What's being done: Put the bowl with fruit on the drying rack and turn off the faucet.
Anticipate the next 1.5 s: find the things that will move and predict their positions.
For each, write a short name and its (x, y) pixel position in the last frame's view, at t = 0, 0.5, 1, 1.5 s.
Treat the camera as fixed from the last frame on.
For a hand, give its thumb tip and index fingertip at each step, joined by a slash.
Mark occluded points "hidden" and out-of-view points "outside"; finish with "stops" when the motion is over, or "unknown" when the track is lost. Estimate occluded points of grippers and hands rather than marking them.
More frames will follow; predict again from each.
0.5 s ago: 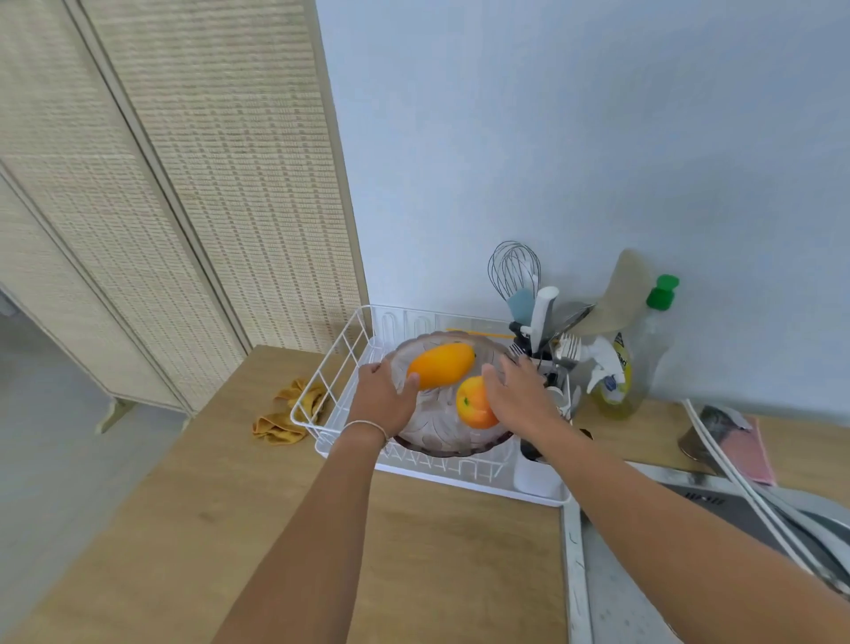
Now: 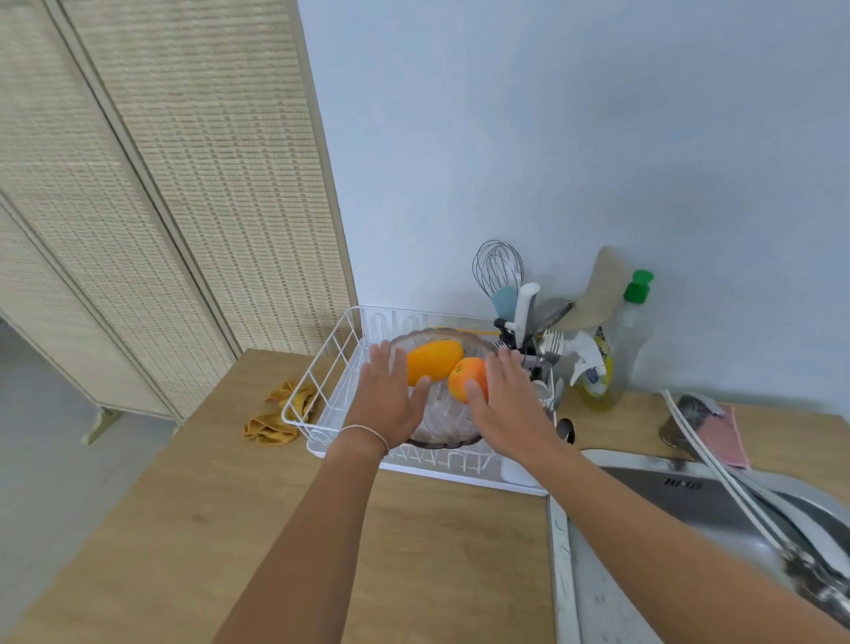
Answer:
left hand: (424, 374)/(399, 347) (522, 499)/(522, 476) outside/(745, 580) outside/(671, 618)
right hand: (475, 377)/(489, 360) (625, 623)/(613, 558) outside/(798, 642) outside/(845, 520)

